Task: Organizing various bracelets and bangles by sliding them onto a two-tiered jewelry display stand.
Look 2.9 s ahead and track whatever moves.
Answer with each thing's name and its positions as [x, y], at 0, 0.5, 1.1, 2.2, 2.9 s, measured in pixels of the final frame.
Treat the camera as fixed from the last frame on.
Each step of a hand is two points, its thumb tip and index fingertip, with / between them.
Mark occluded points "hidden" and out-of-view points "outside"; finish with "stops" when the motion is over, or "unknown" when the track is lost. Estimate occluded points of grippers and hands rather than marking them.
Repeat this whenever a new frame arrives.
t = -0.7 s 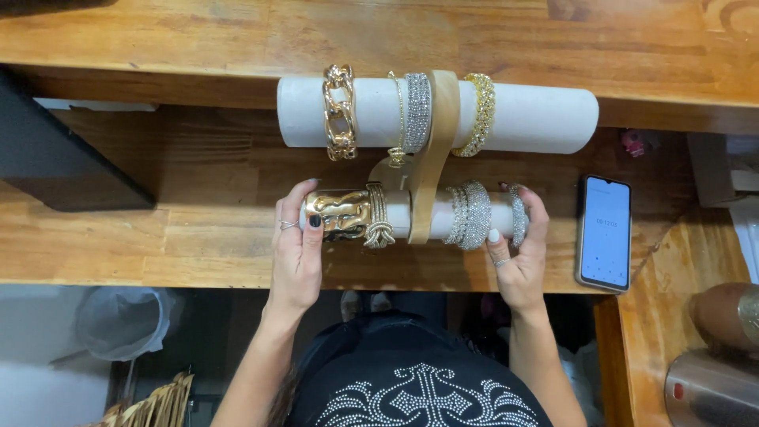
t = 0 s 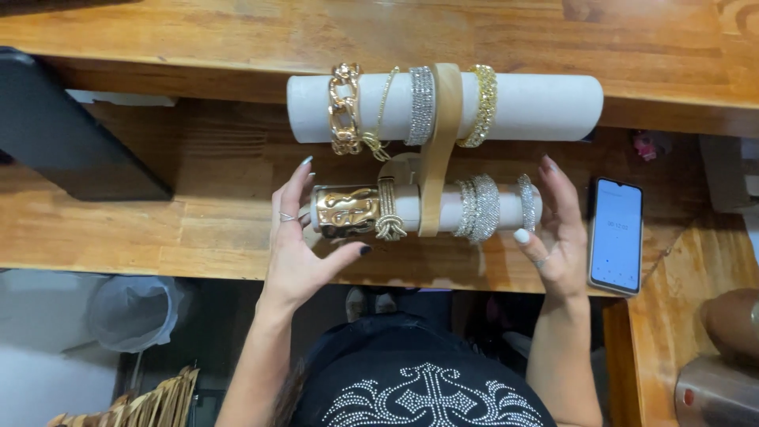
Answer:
wide gold cuff bracelet: [346, 211] [347, 210] [345, 213] [255, 215] hidden
thin silver rhinestone open bangle: [528, 208] [607, 195] [513, 253] stops
left hand: [364, 246]/[308, 162] [351, 235]/[344, 195] [349, 237]/[344, 194] [237, 235]/[255, 187] [357, 201]/[284, 88]
right hand: [512, 234]/[549, 166] [590, 192]/[607, 174] [561, 244]/[597, 210] [461, 239]/[481, 189] [470, 183]/[534, 69]

